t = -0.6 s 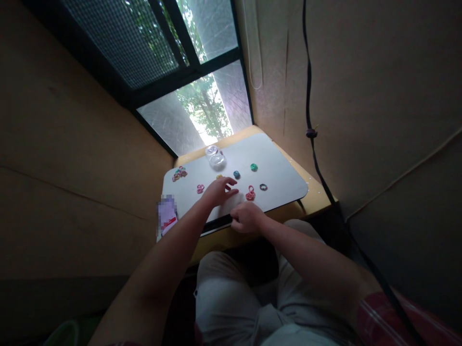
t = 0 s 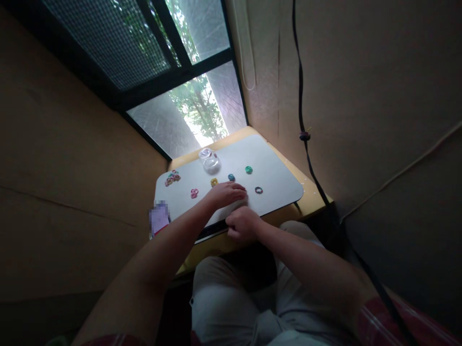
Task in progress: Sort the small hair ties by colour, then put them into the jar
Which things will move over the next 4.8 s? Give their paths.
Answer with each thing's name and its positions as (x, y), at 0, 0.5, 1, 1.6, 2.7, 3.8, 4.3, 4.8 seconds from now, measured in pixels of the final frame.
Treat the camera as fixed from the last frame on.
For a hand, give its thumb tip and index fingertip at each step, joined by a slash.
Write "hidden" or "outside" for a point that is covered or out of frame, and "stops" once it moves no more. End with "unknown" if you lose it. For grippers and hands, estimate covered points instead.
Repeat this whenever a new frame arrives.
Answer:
left hand: (243, 198)/(248, 198) (208, 205)/(211, 203) (171, 191)/(173, 186) (173, 186)/(175, 186) (215, 216)/(216, 211) (217, 218)/(218, 218) stops
right hand: (229, 229)/(232, 228) (232, 226)/(236, 229) (232, 224)/(239, 224) (232, 225)/(238, 225) (220, 218)/(225, 218) stops

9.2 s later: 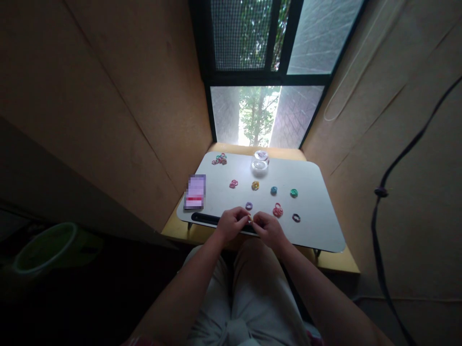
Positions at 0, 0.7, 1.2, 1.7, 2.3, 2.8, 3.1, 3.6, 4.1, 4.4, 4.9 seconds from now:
yellow hair tie: (250, 219) (248, 214) (250, 217) (250, 216) (250, 216) (254, 180) stops
left hand: (248, 217)/(250, 216) (246, 212)/(247, 214) (249, 217)/(249, 217) (249, 214)/(248, 215) (250, 216)/(249, 216) (253, 179)/(252, 180) (253, 178)/(252, 180) (231, 165)/(232, 167) (215, 164)/(213, 160) (224, 164)/(224, 164) (224, 163)/(224, 165)

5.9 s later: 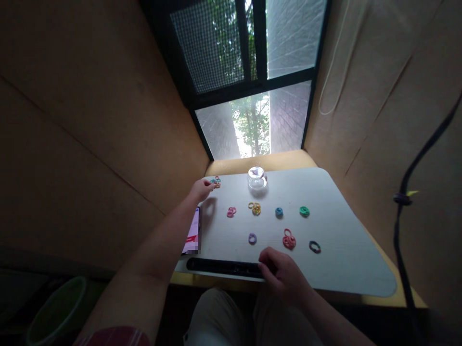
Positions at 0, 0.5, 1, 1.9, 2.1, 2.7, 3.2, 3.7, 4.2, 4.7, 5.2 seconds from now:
yellow hair tie: (216, 185) (215, 189) (253, 246) (262, 259) (262, 263) (262, 261) (266, 257) (263, 261) (261, 255) (254, 219) (254, 207)
left hand: (215, 186)/(213, 189) (217, 190)/(216, 184) (251, 245)/(245, 235) (264, 266)/(261, 259) (262, 262)/(260, 261) (261, 262)/(258, 261) (262, 263)/(259, 264) (263, 263)/(260, 265) (260, 257)/(260, 258) (254, 221)/(253, 222) (253, 205)/(254, 204)
right hand: (262, 266)/(264, 270) (262, 266)/(265, 270) (261, 260)/(262, 263) (263, 260)/(263, 263) (264, 260)/(264, 264) (266, 257)/(267, 260) (267, 255)/(268, 260) (265, 257)/(266, 260) (265, 255)/(267, 258) (266, 257)/(267, 260) (267, 258)/(268, 261)

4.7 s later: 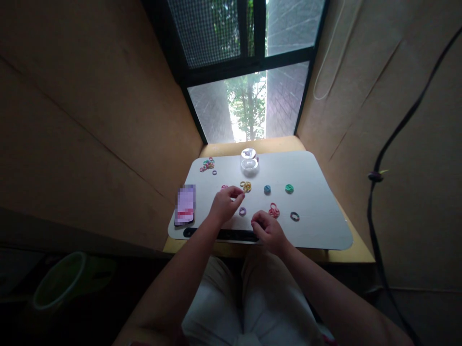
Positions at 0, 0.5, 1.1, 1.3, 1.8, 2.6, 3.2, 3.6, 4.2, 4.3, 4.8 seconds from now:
yellow hair tie: (244, 193) (245, 184) stops
purple hair tie: (214, 172) (214, 172) (214, 172) (214, 172) (215, 173) (229, 200) (246, 221) (243, 221) (239, 213) stops
left hand: (244, 195)/(243, 196) (244, 182)/(245, 182) (241, 181)/(242, 180) (244, 182)/(244, 181) (215, 175)/(218, 172) (229, 198)/(229, 198) (243, 222)/(243, 221) (240, 218)/(240, 219) (239, 211)/(238, 213) (240, 211)/(239, 212) (240, 209)/(240, 209)

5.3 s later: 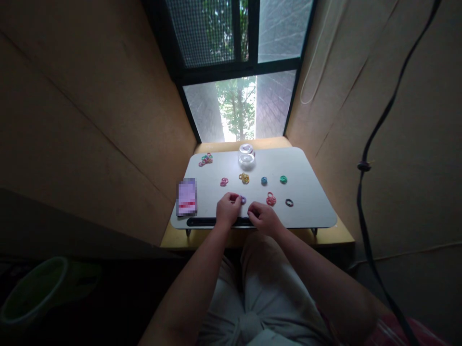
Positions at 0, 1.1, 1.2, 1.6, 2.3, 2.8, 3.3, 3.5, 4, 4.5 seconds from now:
left hand: (240, 197)/(239, 198) (246, 205)/(246, 200) (247, 205)/(246, 200) (250, 210)/(247, 203) (242, 200)/(241, 200) (240, 195)/(240, 195) (232, 202)/(232, 201) (224, 200)/(224, 199) (209, 178)/(208, 173) (206, 171)/(204, 170)
right hand: (250, 214)/(250, 216) (248, 206)/(246, 206) (248, 207)/(247, 207) (250, 207)/(247, 206) (250, 207)/(251, 209) (251, 208)/(251, 210) (252, 209)/(254, 210) (251, 208)/(254, 210) stops

